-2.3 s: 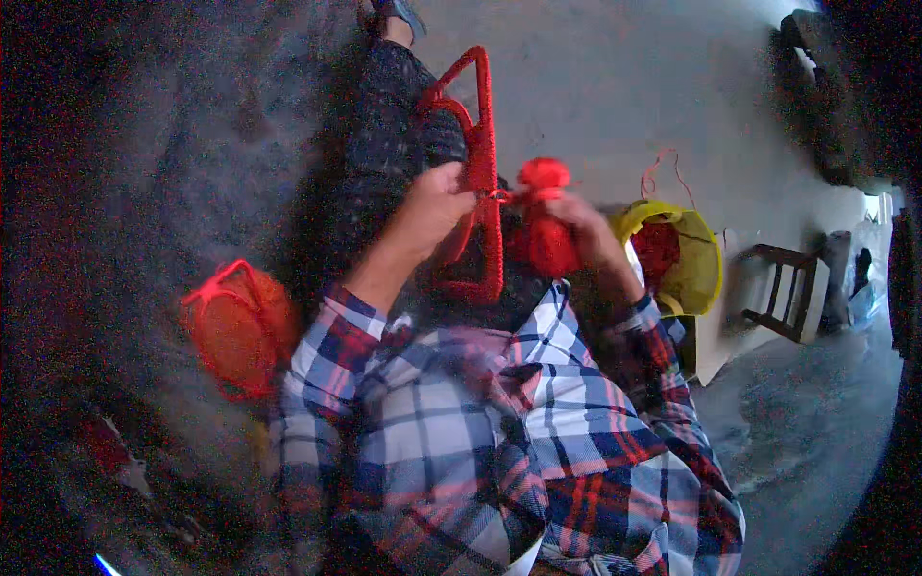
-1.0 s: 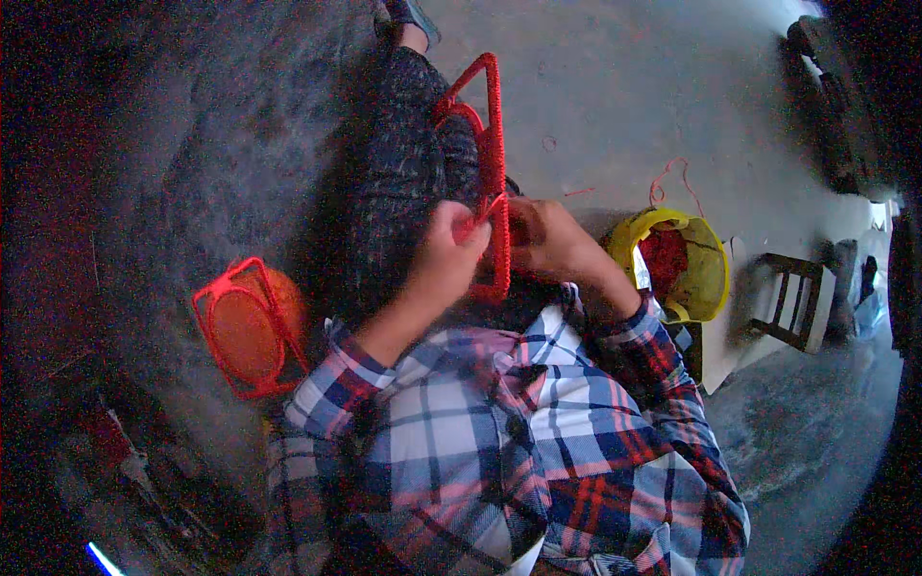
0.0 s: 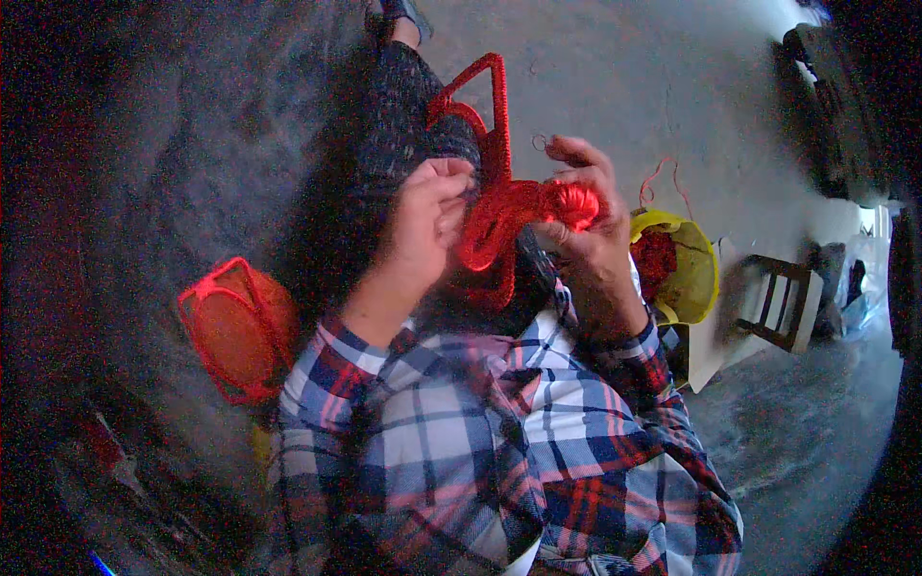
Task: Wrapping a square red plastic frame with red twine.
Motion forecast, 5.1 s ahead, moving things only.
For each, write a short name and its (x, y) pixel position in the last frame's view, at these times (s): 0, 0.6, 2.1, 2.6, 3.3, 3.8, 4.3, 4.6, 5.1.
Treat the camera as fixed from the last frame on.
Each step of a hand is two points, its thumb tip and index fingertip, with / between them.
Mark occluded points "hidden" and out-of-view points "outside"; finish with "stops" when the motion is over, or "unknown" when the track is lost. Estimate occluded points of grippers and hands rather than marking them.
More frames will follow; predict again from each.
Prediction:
square red frame with inner ring: (487, 176) (476, 168) (469, 170) (480, 174) stops
bundle of red twine: (527, 210) (675, 210) (604, 241) (547, 229) (584, 223) (406, 153) (450, 259) (458, 255) (505, 234)
left hand: (452, 174)/(462, 165) (474, 208)/(469, 157) (471, 199)/(484, 182) (475, 198)/(486, 184) (484, 206)/(486, 187) (420, 163)/(425, 121) (448, 265)/(446, 243) (455, 266)/(450, 244) (477, 253)/(483, 222)
right hand: (548, 212)/(563, 158) (704, 180)/(690, 164) (596, 217)/(599, 214) (528, 219)/(518, 208) (589, 189)/(566, 186) (577, 226)/(538, 210) (506, 245)/(492, 240) (548, 208)/(518, 212) (521, 257)/(510, 231)

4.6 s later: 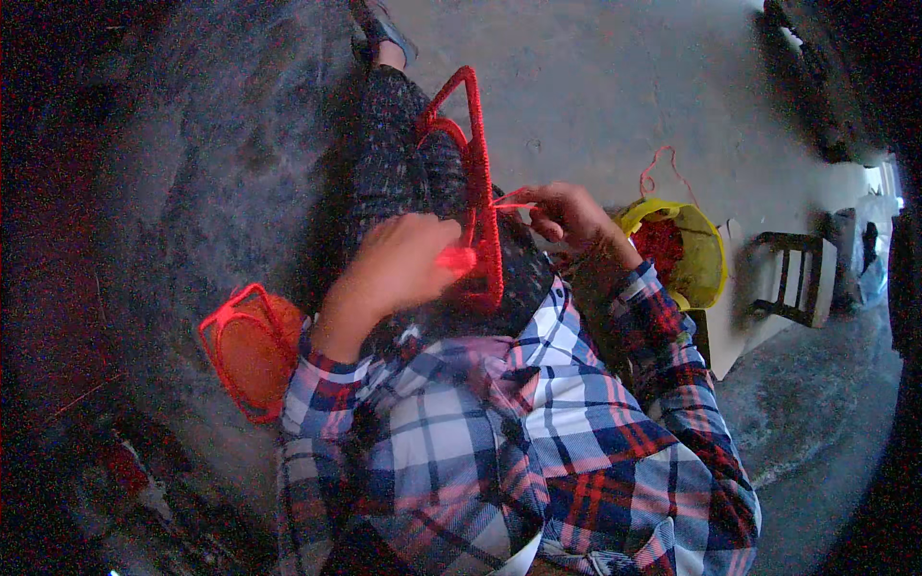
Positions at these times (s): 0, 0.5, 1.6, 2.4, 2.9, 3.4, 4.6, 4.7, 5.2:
square red frame with inner ring: (474, 184) (474, 184) (471, 184) (457, 178) (457, 178) (457, 178) (468, 175) (469, 176) (439, 194)
bundle of red twine: (452, 261) (498, 235) (539, 213) (702, 265) (461, 251) (453, 241) (561, 208) (600, 177) (612, 226)
left hand: (451, 271)/(444, 250) (472, 256)/(473, 226) (476, 208)/(477, 181) (506, 209)/(499, 182) (458, 228)/(454, 235) (471, 229)/(450, 185) (478, 200)/(475, 176) (477, 201)/(475, 179) (460, 203)/(452, 184)
right hand: (535, 203)/(507, 211) (518, 255)/(504, 232) (528, 209)/(520, 198) (731, 277)/(729, 165) (493, 245)/(481, 219) (479, 264)/(464, 200) (560, 193)/(544, 181) (598, 162)/(588, 156) (625, 199)/(604, 203)

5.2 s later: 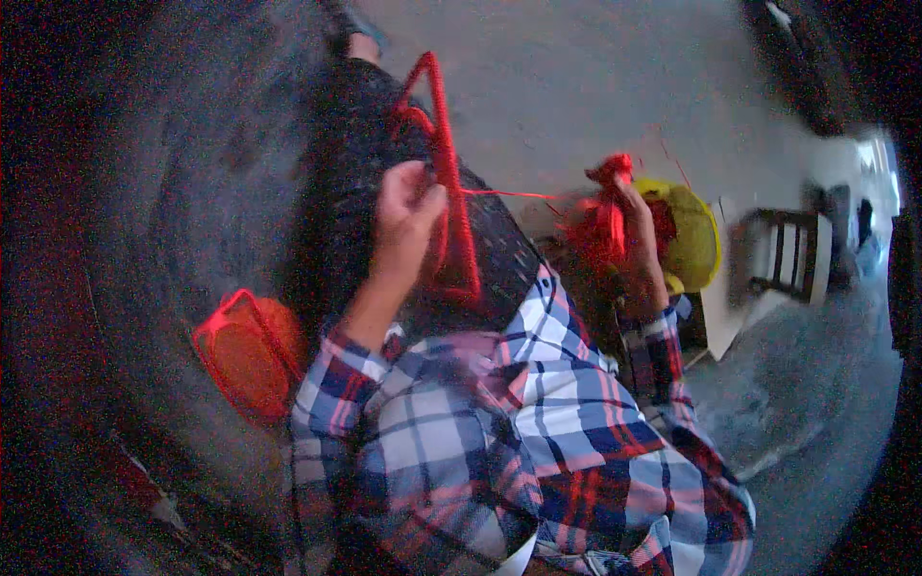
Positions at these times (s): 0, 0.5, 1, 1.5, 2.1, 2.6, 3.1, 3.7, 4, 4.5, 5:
square red frame with inner ring: (445, 176) (445, 176) (445, 176) (445, 176) (445, 176) (445, 176) (445, 176) (445, 176) (445, 176) (445, 176) (386, 207)
bundle of red twine: (605, 213) (367, 208) (346, 217) (395, 223) (360, 284) (370, 286) (397, 306) (490, 370) (344, 265) (635, 259) (644, 265)
red-handled scissors: hidden hidden (539, 257) (539, 263) (523, 217) (506, 266) (461, 277) (436, 202) (500, 183) (526, 235) (539, 263)
left hand: (444, 195)/(435, 174) (440, 200)/(436, 154) (413, 221)/(392, 187) (432, 227)/(422, 211) (401, 291)/(388, 279) (407, 292)/(391, 286) (418, 304)/(405, 288) (476, 362)/(471, 336) (398, 233)/(400, 224) (661, 266)/(643, 223) (401, 271)/(400, 243)
right hand: (618, 185)/(596, 189) (554, 206)/(534, 200) (532, 287)/(535, 285) (532, 265)/(535, 260) (514, 243)/(518, 233) (502, 288)/(503, 276) (481, 292)/(476, 309) (469, 246)/(438, 223) (500, 192)/(476, 199) (517, 264)/(501, 273) (556, 312)/(556, 317)

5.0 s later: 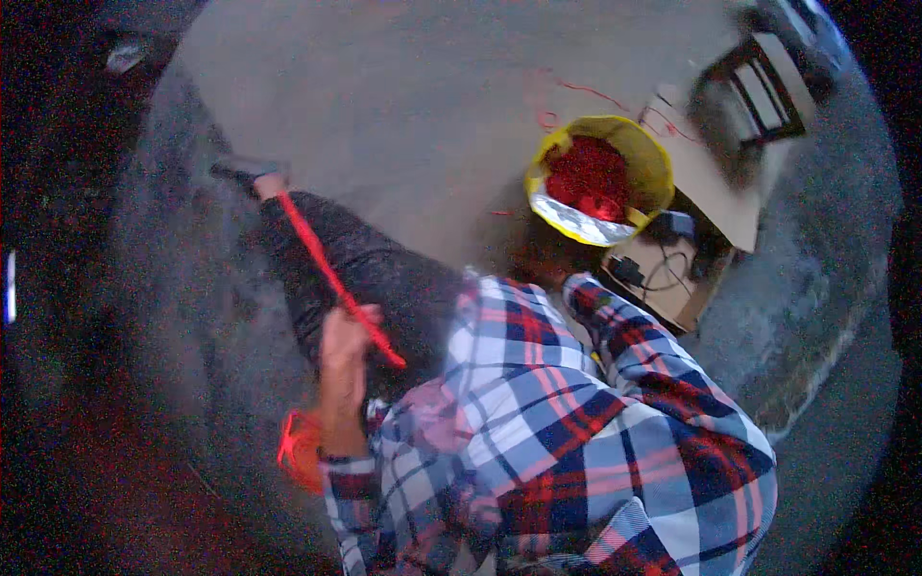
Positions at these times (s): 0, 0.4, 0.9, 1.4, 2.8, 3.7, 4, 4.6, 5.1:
square red frame with inner ring: (334, 282) (368, 245) (304, 263) (285, 339) (312, 355) (312, 361) (305, 361) (284, 383) (283, 385)
red-handled scissors: (514, 243) (535, 248) hidden hidden hidden hidden hidden hidden hidden
left hand: (361, 328)/(358, 303) (425, 299)/(401, 281) (453, 289)/(387, 269) (414, 344)/(356, 334) (390, 352)/(381, 348) (390, 357)/(381, 348) (388, 355)/(377, 347) (313, 324)/(316, 314) (328, 317)/(322, 313)
right hand: (552, 278)/(557, 281) (548, 256)/(552, 258) (486, 203)/(477, 212) (388, 292)/(390, 294) (404, 293)/(407, 295) (345, 269)/(349, 279) (324, 255)/(330, 267) (324, 283)/(324, 288) (331, 316)/(331, 307)

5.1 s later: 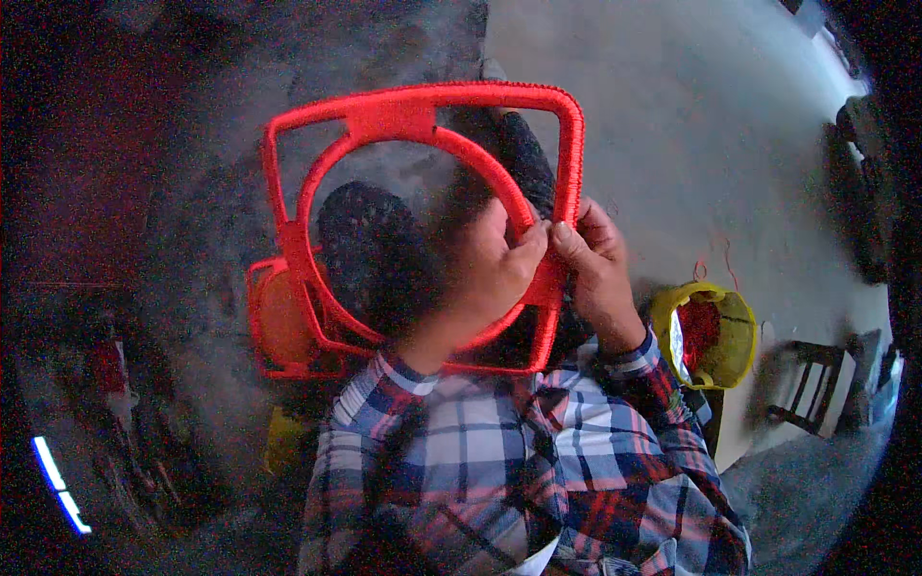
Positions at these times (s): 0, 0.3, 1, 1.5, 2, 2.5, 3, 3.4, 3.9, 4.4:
square red frame with inner ring: (418, 238) (423, 234) (421, 230) (424, 235) (417, 223) (485, 194) (491, 192) (491, 193) (491, 186) (482, 198)
left hand: (542, 226)/(534, 220) (495, 185)/(486, 175) (434, 120)/(406, 77) (442, 132)/(415, 86) (423, 91)/(383, 61) (316, 125)/(362, 132) (366, 136)/(387, 132) (345, 170)/(362, 145) (353, 138)/(359, 137) (353, 146)/(371, 150)
right hand: (559, 226)/(557, 222) (571, 227)/(569, 224) (566, 226)/(567, 225) (567, 225)/(561, 219) (564, 208)/(539, 216) (628, 204)/(603, 206) (631, 210)/(608, 218) (628, 221)/(612, 220) stops

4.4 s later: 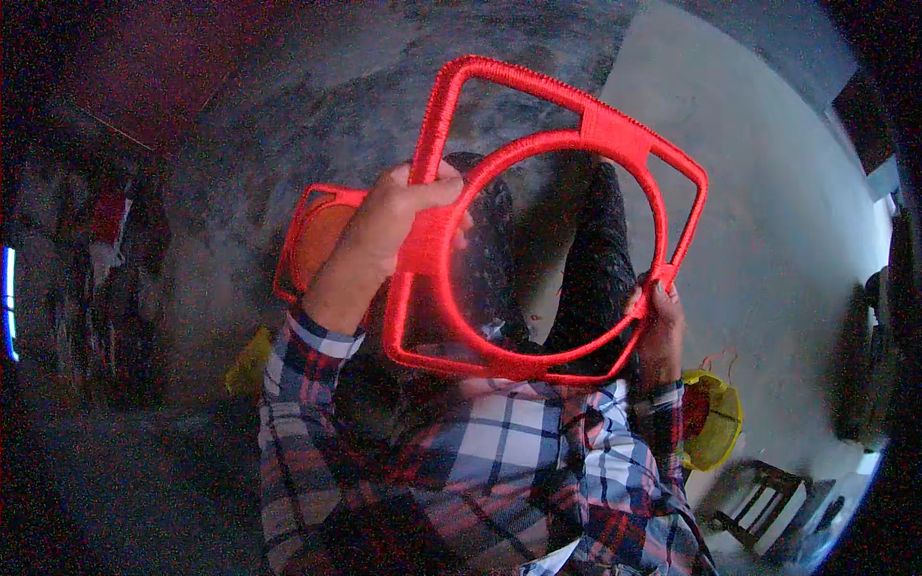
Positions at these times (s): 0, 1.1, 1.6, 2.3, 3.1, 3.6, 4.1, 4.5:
square red frame with inner ring: (550, 245) (527, 148) (497, 216) (522, 203) (523, 234) (509, 242) (516, 241) (526, 239)
left hand: (454, 176)/(463, 182) (521, 300)/(550, 242) (519, 331)/(522, 282) (379, 257)/(361, 222) (423, 274)/(441, 270) (401, 295)/(416, 288) (402, 288)/(401, 274) (423, 294)/(415, 273)
right hand: (661, 280)/(651, 279) (657, 276)/(617, 252) (599, 263)/(579, 256) (626, 262)/(605, 244) (622, 291)/(605, 277) (611, 307)/(596, 296) (617, 311)/(599, 295) (625, 304)/(610, 292)

